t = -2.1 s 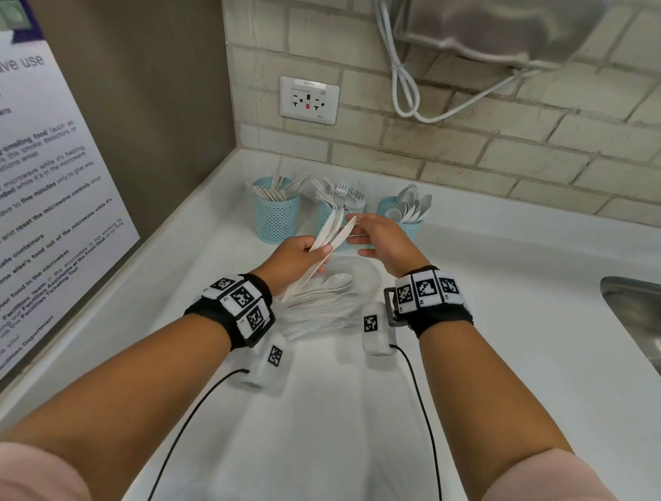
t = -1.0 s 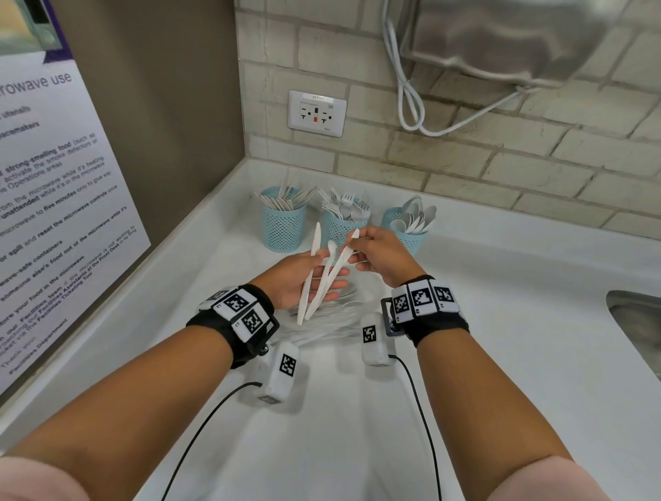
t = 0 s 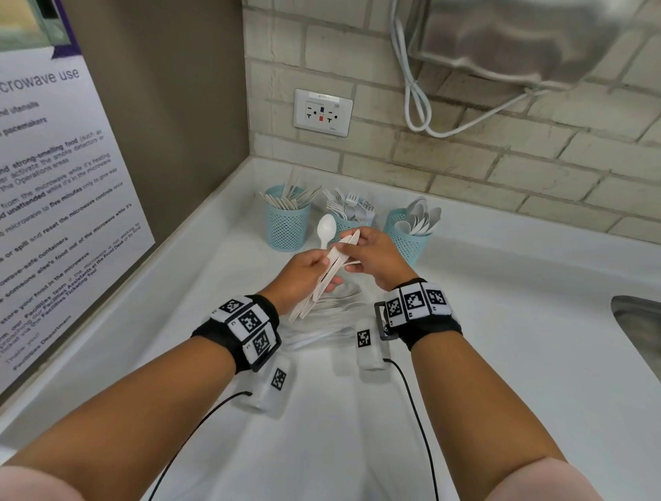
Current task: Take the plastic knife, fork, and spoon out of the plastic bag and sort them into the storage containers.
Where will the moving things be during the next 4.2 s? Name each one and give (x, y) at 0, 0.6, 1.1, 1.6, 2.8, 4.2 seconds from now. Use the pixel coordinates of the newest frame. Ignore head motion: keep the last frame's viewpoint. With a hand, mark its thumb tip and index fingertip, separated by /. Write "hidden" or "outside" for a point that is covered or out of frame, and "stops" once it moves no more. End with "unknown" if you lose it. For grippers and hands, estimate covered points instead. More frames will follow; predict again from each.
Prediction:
pair of white plastic knives: (326, 276) (325, 275) (325, 261) (310, 160) hidden hidden
white plastic spoon: (324, 248) (320, 252) (306, 246) (278, 241) (350, 248) hidden
left hand: (328, 257)/(340, 256) (328, 258)/(324, 243) (313, 245)/(317, 251) (284, 237)/(289, 242) (335, 250)/(344, 263) (330, 316)/(321, 303)
right hand: (336, 244)/(340, 235) (338, 245)/(342, 236) (328, 230)/(331, 218) (329, 137)/(329, 132) (362, 210)/(361, 206) (360, 278)/(354, 277)

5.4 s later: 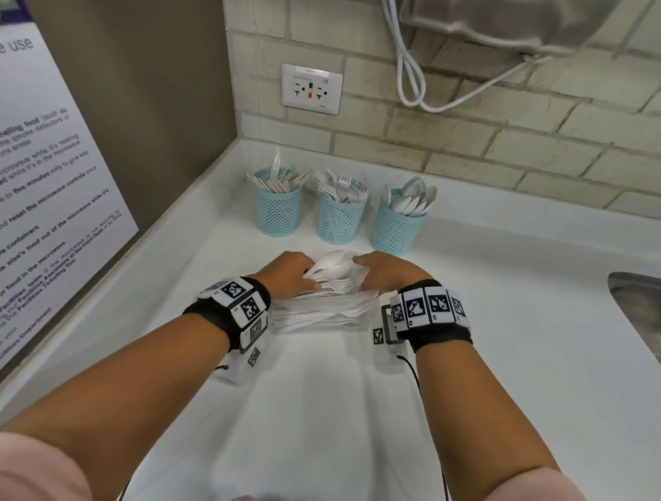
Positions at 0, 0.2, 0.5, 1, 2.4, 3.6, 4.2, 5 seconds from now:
white plastic fork: hidden hidden (339, 254) (332, 251) (337, 190) hidden hidden hidden
pair of white plastic spoons: (324, 269) (324, 266) (319, 245) (313, 241) (298, 241) (310, 242) (329, 228) (412, 177)
left hand: (320, 283)/(303, 281) (320, 280)/(304, 282) (324, 258)/(324, 260) (329, 232)/(340, 237) (309, 229)/(321, 233) (324, 227)/(335, 238) (317, 221)/(337, 246) (322, 252)/(322, 268)
right hand: (366, 293)/(354, 258) (364, 291)/(353, 256) (340, 257)/(347, 242) (347, 215)/(354, 211) (349, 183)/(340, 179) (332, 214)/(335, 199) (343, 199)/(348, 191) (429, 150)/(445, 142)

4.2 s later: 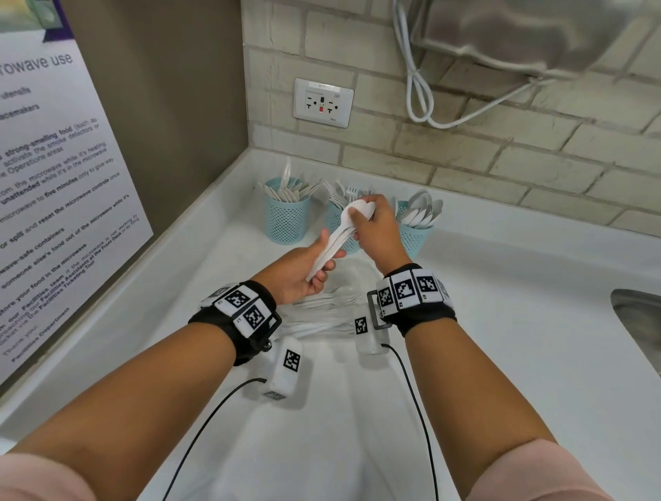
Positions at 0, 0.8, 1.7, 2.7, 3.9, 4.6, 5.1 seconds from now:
pair of white plastic spoons: (338, 238) (420, 190) hidden hidden hidden hidden hidden
white plastic spoon: hidden hidden hidden hidden hidden (342, 281) (342, 258)
white plastic knives: hidden hidden hidden hidden hidden (332, 275) (333, 258)
white plastic fork: hidden hidden hidden hidden hidden (334, 268) (333, 247)
left hand: (326, 230)/(345, 255) (330, 261)/(330, 277) (321, 303)/(320, 285) (336, 313)/(331, 287) (327, 299)/(317, 294) (328, 283)/(319, 290) (345, 257)/(347, 255)
right hand: (352, 209)/(356, 202) (437, 165)/(453, 158) (402, 205)/(405, 187) (371, 305)/(352, 261) (374, 293)/(360, 258) (377, 291)/(362, 262) (357, 232)/(358, 230)

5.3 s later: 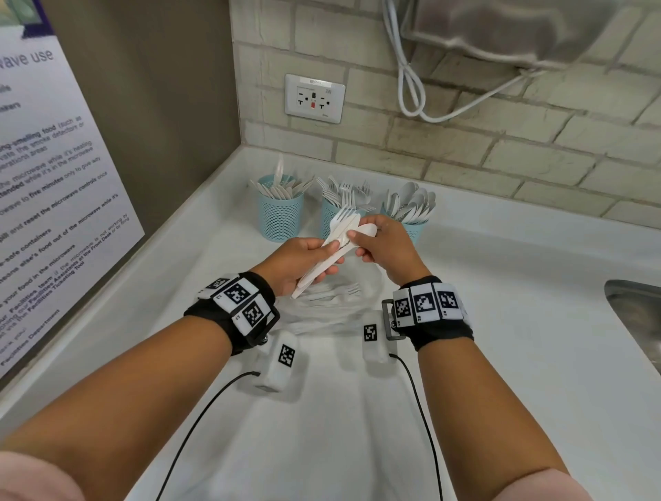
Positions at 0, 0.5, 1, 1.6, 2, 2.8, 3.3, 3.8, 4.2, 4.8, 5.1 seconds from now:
white plastic spoon: (337, 254) (339, 248) (425, 154) (408, 195) hidden hidden hidden hidden hidden hidden hidden
white plastic knives: (327, 253) (325, 252) (315, 244) (325, 249) (326, 252) (331, 247) (326, 250) (316, 201) (302, 148) hidden hidden
white plastic fork: (327, 242) (321, 238) (308, 232) (323, 236) (324, 237) (317, 237) (313, 238) (286, 235) (271, 234) (276, 235) (304, 239)
left hand: (337, 241)/(342, 249) (331, 237)/(338, 246) (318, 227)/(325, 232) (330, 232)/(339, 237) (331, 230)/(341, 233) (327, 240)/(332, 232) (328, 240)/(334, 232) (298, 221)/(307, 225) (270, 216)/(287, 220) (274, 222)/(292, 222) (307, 224)/(322, 228)
right hand: (349, 232)/(356, 223) (353, 223)/(359, 213) (454, 122)/(447, 117) (413, 202)/(407, 202) (347, 197)/(360, 191) (345, 212)/(343, 207) (338, 206)/(338, 204) (325, 166)/(332, 154) (312, 124)/(315, 110) (283, 159)/(284, 153) (303, 199)/(305, 205)

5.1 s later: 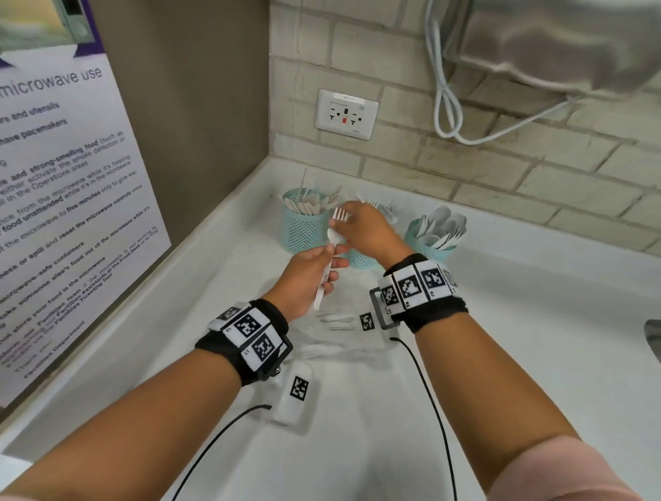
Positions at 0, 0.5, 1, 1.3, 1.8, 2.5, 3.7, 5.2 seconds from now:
clear plastic cutlery bag: (339, 326) (339, 326) (339, 326) (339, 326) (339, 326) (339, 326) (356, 333) (355, 332)
white plastic fork: (328, 258) (410, 187) (378, 203) hidden hidden hidden hidden hidden
bunch of white plastic spoons: hidden hidden hidden hidden hidden (355, 323) (356, 312) (346, 272)
left hand: (332, 244)/(348, 249) (354, 321)/(353, 305) (352, 334)/(346, 311) (353, 334)/(344, 312) (349, 334)/(344, 312) (344, 338)/(344, 306) (347, 317)/(337, 312) (353, 277)/(352, 282)
right hand: (330, 218)/(331, 224) (451, 141)/(439, 148) (383, 182)/(378, 186) (397, 180)/(388, 188) (380, 191)/(374, 182) (382, 276)/(367, 279) (391, 323)/(379, 285) (374, 292)/(379, 267)

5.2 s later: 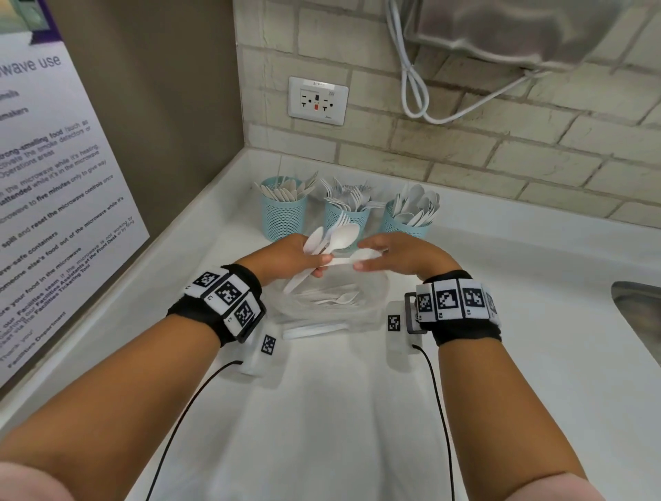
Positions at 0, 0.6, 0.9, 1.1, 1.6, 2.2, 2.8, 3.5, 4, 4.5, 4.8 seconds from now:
bunch of white plastic spoons: (325, 253) (333, 239) (336, 246) (339, 248) (347, 247) (345, 249) (336, 259) (352, 245) (429, 190) (427, 189) (411, 200)
white plastic fork: (328, 240) (328, 231) (333, 234) (330, 234) (320, 235) (331, 236) (330, 248) (328, 246) (337, 195) (339, 156) (340, 151)
left hand: (332, 257)/(332, 262) (336, 223)/(349, 237) (341, 229)/(348, 243) (340, 232)/(351, 241) (325, 237)/(337, 232) (342, 235)/(345, 234) (345, 266)/(356, 258) (348, 232)/(355, 251) (350, 177)/(359, 177) (336, 129)/(351, 122) (336, 132)/(345, 115)
right hand: (353, 269)/(358, 247) (351, 203)/(361, 192) (345, 221)/(354, 203) (358, 221)/(358, 202) (375, 216)/(366, 204) (361, 199)/(366, 204) (326, 231)/(339, 221) (364, 218)/(371, 210) (463, 169)/(467, 156) (443, 176)/(436, 164) (414, 202)/(407, 201)

